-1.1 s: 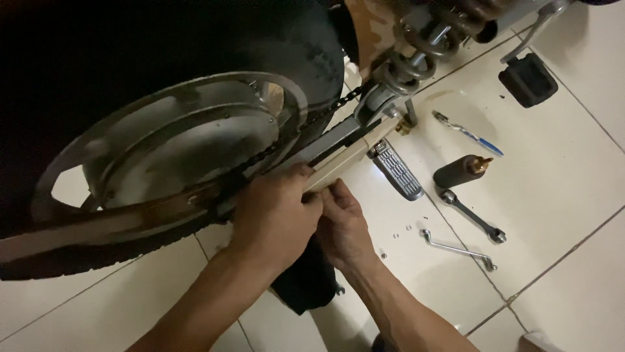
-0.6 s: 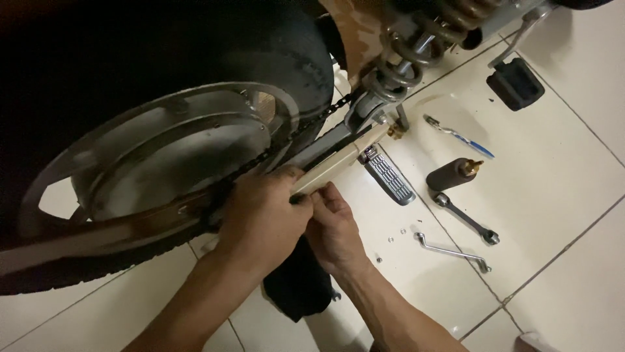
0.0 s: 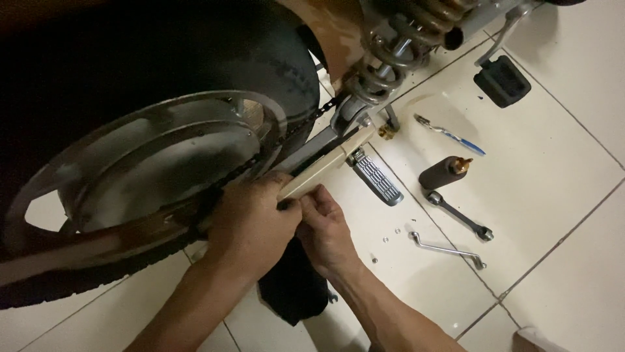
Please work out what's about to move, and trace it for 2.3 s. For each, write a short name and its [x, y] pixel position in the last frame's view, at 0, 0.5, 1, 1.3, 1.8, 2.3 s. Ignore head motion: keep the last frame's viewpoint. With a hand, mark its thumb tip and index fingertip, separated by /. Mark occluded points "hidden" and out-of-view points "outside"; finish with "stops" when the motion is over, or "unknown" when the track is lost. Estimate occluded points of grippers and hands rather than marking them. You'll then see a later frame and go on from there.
left hand: [296, 190]/[289, 207] [296, 189]/[289, 203] [298, 194]/[294, 194] [301, 202]/[299, 192] [303, 201]/[296, 182] [305, 199]/[292, 177]
right hand: [300, 192]/[292, 181] [299, 198]/[294, 178] [300, 196]/[297, 173] [305, 201]/[296, 180] [303, 201]/[294, 184] [293, 205]/[292, 181]

